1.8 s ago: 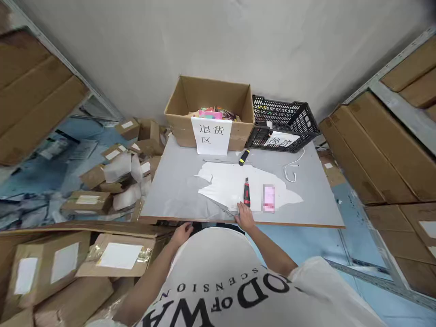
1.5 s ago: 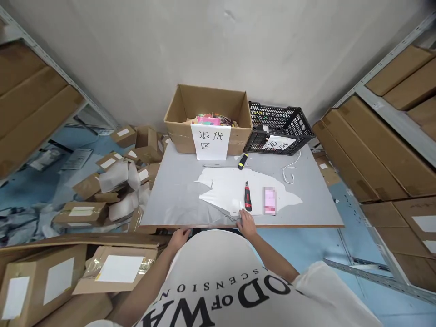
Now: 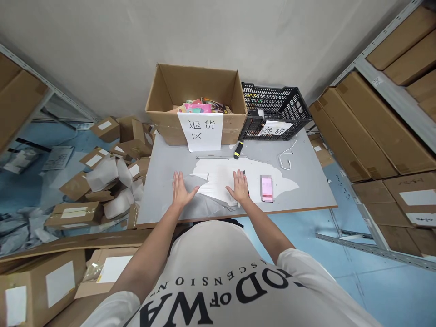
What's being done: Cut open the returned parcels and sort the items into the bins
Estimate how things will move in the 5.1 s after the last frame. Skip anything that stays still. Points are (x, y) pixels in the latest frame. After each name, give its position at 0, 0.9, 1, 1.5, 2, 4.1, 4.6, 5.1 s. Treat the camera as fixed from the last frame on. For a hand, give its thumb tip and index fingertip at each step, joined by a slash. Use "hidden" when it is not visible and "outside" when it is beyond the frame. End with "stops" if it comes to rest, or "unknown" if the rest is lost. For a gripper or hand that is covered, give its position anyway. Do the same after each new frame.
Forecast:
small taped cardboard parcel with white labels: (110, 271) (110, 271) (110, 271) (110, 271) (110, 271) (82, 308) (79, 295) outside

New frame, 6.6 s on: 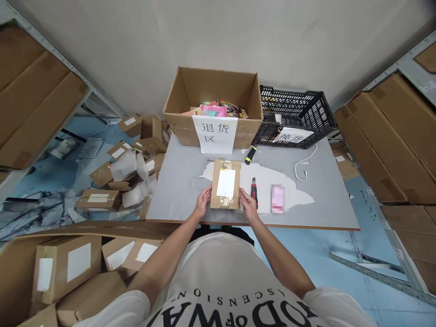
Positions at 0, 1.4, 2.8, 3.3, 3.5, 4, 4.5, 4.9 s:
small taped cardboard parcel with white labels: (225, 184) (218, 179) stops
left hand: (205, 193)/(213, 185) (180, 177)/(195, 176) (196, 187)/(198, 184) (200, 185)/(201, 183) (199, 186)/(200, 181) (200, 201)/(200, 193) (195, 183)/(196, 181) (199, 182)/(198, 180)
right hand: (240, 199)/(240, 188) (251, 167)/(238, 172) (238, 186)/(236, 188) (236, 180)/(237, 188) (237, 181)/(237, 185) (235, 204)/(237, 193) (239, 184)/(239, 186) (238, 178)/(239, 181)

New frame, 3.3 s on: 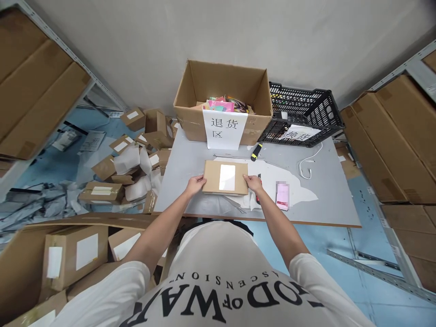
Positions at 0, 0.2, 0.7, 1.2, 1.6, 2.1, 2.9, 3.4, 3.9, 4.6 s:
left hand: (208, 179)/(209, 177) (207, 180)/(207, 176) (207, 195)/(207, 187) (204, 177)/(204, 175) (208, 177)/(206, 174) (201, 177)/(202, 174) (203, 175)/(204, 173) (207, 179)/(206, 174) (204, 194)/(202, 185) (204, 172)/(204, 173)
right hand: (243, 176)/(243, 184) (244, 176)/(243, 181) (241, 199)/(244, 188) (247, 179)/(246, 181) (246, 174)/(246, 177) (253, 176)/(250, 175) (247, 176)/(246, 178) (243, 175)/(244, 182) (246, 196)/(248, 184) (248, 172)/(248, 178)

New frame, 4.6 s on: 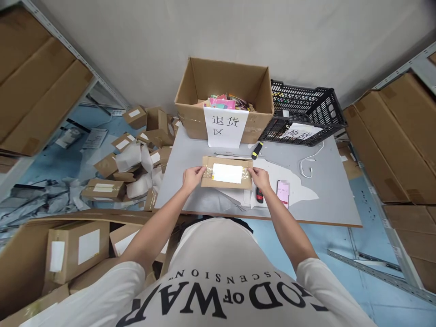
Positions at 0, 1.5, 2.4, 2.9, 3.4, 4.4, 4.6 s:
red and black utility knife: (260, 193) (260, 181) (258, 179) (260, 175) (261, 178) (270, 190) (272, 180)
left hand: (205, 169)/(204, 170) (225, 190)/(224, 174) unknown
right hand: (248, 169)/(249, 175) (257, 191)/(262, 183) (261, 186)/(261, 177) (264, 184)/(262, 174) (263, 186)/(261, 177) (273, 198)/(272, 188) (271, 188)/(272, 182)

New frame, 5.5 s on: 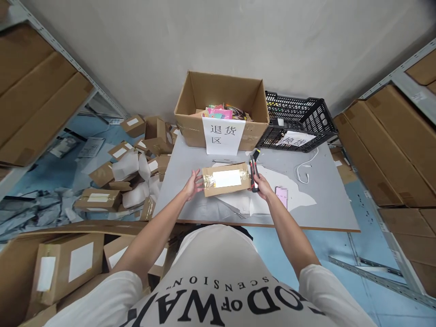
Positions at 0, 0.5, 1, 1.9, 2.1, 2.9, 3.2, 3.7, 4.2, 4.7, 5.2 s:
red and black utility knife: (254, 174) (244, 159) (248, 158) (240, 167) (234, 158) (259, 173) (256, 195) (258, 196) (260, 199) (260, 202) (282, 199)
left hand: (193, 170)/(200, 170) (192, 191)/(205, 189) (193, 187)/(204, 190) (202, 187)/(215, 184) (209, 194)/(220, 188) (206, 191)/(192, 177) (217, 196)/(205, 169) unknown
right hand: (253, 174)/(252, 175) (242, 159)/(243, 160) (248, 159)/(247, 158) (240, 168)/(238, 168) (234, 160)/(233, 160) (258, 176)/(257, 175) (257, 198)/(255, 193) (259, 197)/(256, 191) (261, 201)/(257, 195) (262, 204)/(257, 199) (283, 199)/(278, 196)

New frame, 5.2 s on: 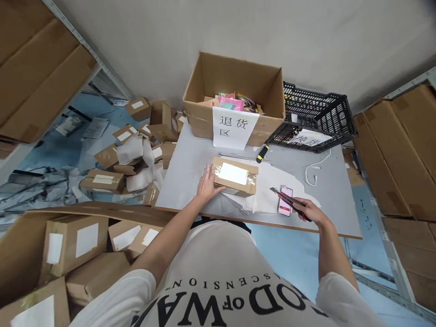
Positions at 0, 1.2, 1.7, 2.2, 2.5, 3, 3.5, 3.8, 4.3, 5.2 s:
red and black utility knife: (290, 202) (233, 172) (258, 177) (283, 192) (284, 189) (271, 188) (267, 183) (268, 187) stops
left hand: (226, 188)/(214, 167) (218, 188)/(221, 182) (218, 188)/(220, 181) (218, 188)/(220, 181) (218, 189)/(220, 182) (219, 190)/(220, 181) (230, 197)/(228, 181) (230, 199)/(229, 183) (230, 199)/(228, 183) (208, 189)/(217, 166)
right hand: (290, 203)/(285, 198) (238, 177)/(232, 171) (264, 183)/(258, 178) (289, 194)/(282, 187) (284, 195)/(287, 191) (272, 196)/(272, 189) (266, 186)/(271, 176) (232, 175)/(232, 159) (232, 166)/(230, 163) (224, 185)/(225, 171)

